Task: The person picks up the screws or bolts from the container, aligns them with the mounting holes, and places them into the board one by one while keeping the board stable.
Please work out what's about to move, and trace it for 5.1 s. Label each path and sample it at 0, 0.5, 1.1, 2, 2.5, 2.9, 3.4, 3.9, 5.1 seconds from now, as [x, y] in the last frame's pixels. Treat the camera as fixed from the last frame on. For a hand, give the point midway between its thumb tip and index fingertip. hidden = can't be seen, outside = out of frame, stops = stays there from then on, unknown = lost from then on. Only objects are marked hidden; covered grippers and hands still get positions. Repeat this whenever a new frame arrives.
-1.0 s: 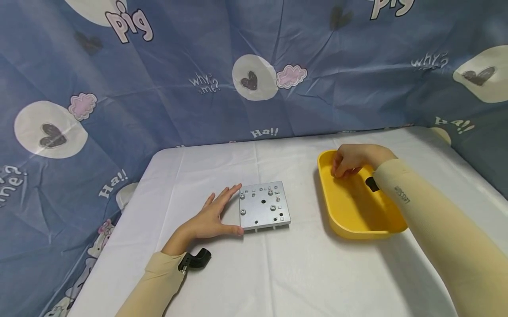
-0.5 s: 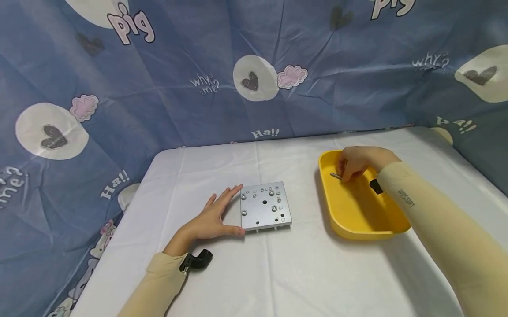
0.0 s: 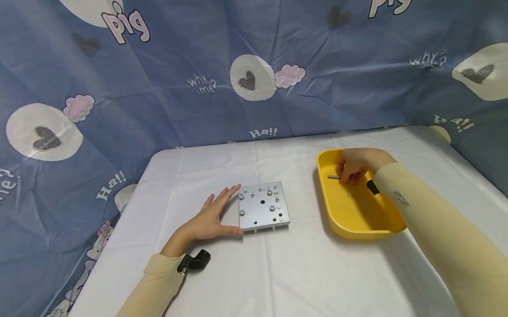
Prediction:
silver metal bolt: [334, 177] [334, 177] [334, 177] [334, 165] [327, 159] [316, 159] [298, 164] [282, 172] [262, 194]
right hand: [336, 181] [335, 181] [335, 179] [335, 168] [327, 162] [317, 162] [300, 166] [283, 171] [262, 186]

